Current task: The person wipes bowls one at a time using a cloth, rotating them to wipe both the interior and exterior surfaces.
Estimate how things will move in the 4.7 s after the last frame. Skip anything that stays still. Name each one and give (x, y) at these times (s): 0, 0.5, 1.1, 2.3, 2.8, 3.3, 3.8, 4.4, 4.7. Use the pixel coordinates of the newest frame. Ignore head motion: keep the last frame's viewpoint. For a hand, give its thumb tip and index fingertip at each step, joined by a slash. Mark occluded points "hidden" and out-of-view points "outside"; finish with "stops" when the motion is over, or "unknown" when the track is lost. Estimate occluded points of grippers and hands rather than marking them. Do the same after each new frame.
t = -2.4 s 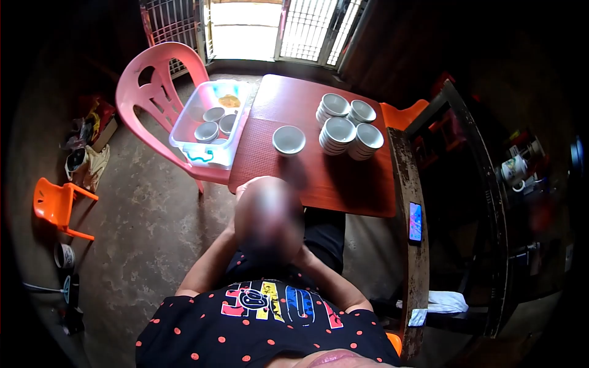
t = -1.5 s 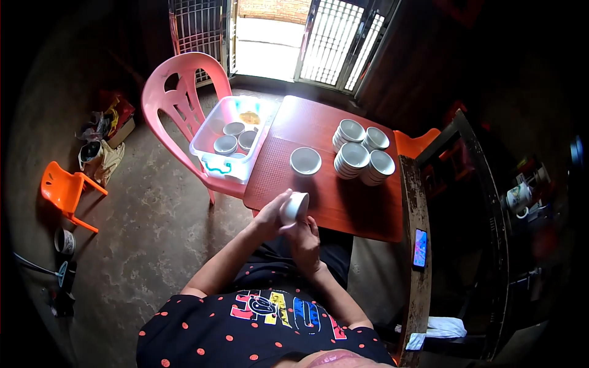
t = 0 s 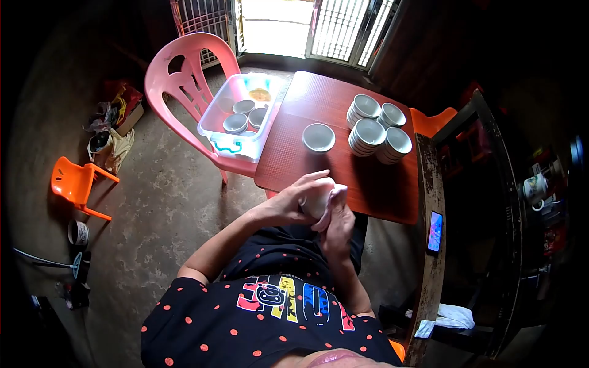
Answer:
pink cloth: (330, 206) (333, 202) (372, 191) (342, 185) (352, 174) (336, 162) (367, 191) (337, 159) (342, 170)
small white bowl: (317, 198) (322, 208) (329, 190) (324, 197) (334, 167) (351, 165) (330, 130) (340, 176) (335, 173)
left hand: (316, 224)/(331, 180) (326, 224)/(335, 186) (318, 198)/(329, 189) (323, 196)/(334, 192) (330, 174)/(338, 172) (343, 183)/(347, 177) (323, 148)/(330, 144) (338, 175)/(342, 150) (320, 168)/(329, 144)
right hand: (338, 200)/(323, 196) (343, 193)/(332, 201) (366, 202)/(364, 189) (347, 182)/(333, 174) (349, 185)/(350, 172) (355, 168)/(337, 158) (386, 186)/(360, 178) (348, 175)/(341, 157) (343, 178)/(343, 164)

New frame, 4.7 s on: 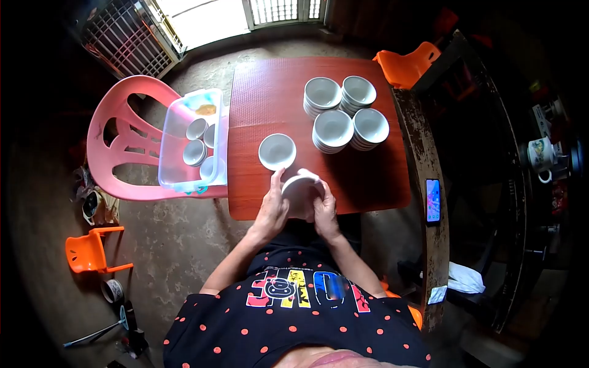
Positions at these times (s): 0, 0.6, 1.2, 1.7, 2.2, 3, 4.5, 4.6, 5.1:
pink cloth: (309, 187) (326, 194) (364, 225) (386, 211) (356, 215) (330, 222) (278, 262) (303, 249) (303, 263)
small white bowl: (301, 196) (283, 160) (276, 152) stops
small white bowl: (194, 153) (194, 153) (194, 153) (194, 153) (194, 153) (195, 151) hidden (287, 256) (281, 256)
left hand: (282, 199)/(283, 169) (267, 158)/(261, 156) (263, 150)/(255, 148) (263, 150)/(255, 151) (265, 150)/(256, 150) (204, 157)/(202, 156) (295, 266)/(289, 257) (289, 269)/(283, 259) (271, 267)/(270, 258)
right hand: (312, 195)/(309, 179) (343, 189)/(329, 183) (375, 205)/(355, 198) (405, 209)/(385, 185) (348, 224)/(347, 207) (333, 244)/(341, 233) (285, 252)/(289, 244) (301, 244)/(295, 238) (267, 263)/(286, 246)

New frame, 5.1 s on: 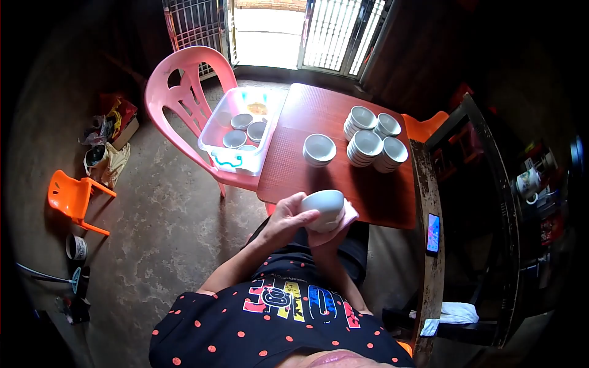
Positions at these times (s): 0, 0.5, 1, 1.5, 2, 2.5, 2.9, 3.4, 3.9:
pink cloth: (343, 219) (331, 216) (310, 215) (319, 213) (322, 220) (312, 209) (308, 214) (310, 193) (328, 214)
small white bowl: (323, 210) (319, 213) (321, 219) (323, 226) (318, 231) (306, 214) (305, 223) (306, 217) (317, 218)
left hand: (316, 212)/(314, 207) (320, 222)/(318, 216) (319, 221)/(317, 215) (320, 221)/(326, 217) (319, 225)/(323, 219) (296, 195)/(311, 195) (301, 203)/(315, 199) (311, 216)/(315, 206) (319, 225)/(314, 220)
right hand: (309, 212)/(330, 201) (326, 200)/(326, 202) (321, 198)/(321, 202) (320, 198)/(322, 196) (314, 201)/(317, 205) (315, 204)/(312, 194) (311, 203)/(306, 194) (310, 196)/(318, 169) (320, 202)/(326, 206)

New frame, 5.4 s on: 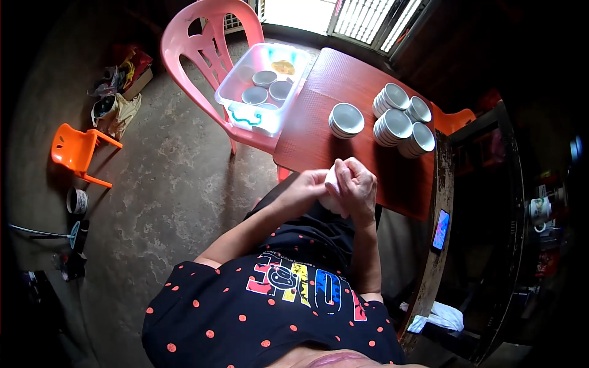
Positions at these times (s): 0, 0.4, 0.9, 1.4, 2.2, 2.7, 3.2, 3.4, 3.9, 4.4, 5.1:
pink cloth: (332, 180) (343, 175) (328, 180) (341, 179) (343, 172) (349, 174) (360, 182) (333, 198) (358, 191) (380, 194) (321, 180)
small white bowl: (331, 198) (333, 184) hidden hidden hidden (332, 173) (348, 192) (346, 194) (341, 200) (354, 190) hidden
left hand: (334, 182)/(341, 181) (328, 174)/(339, 172) (340, 188)/(339, 182) (343, 203)/(346, 187) (312, 161)/(334, 163) (331, 182)/(337, 172) (346, 213)/(350, 199) (338, 217)/(343, 204) (343, 226)/(357, 205) (343, 215)/(358, 190) (301, 170)/(330, 160)
right hand: (340, 165)/(342, 166) (348, 165)/(346, 159) (330, 177)/(337, 174) (338, 178)/(346, 168) (334, 185)/(350, 169) (339, 176)/(346, 166) (372, 173)/(357, 166) (342, 188)/(343, 180) (351, 188)/(354, 169) (370, 197)/(379, 163) (318, 198)/(328, 177)

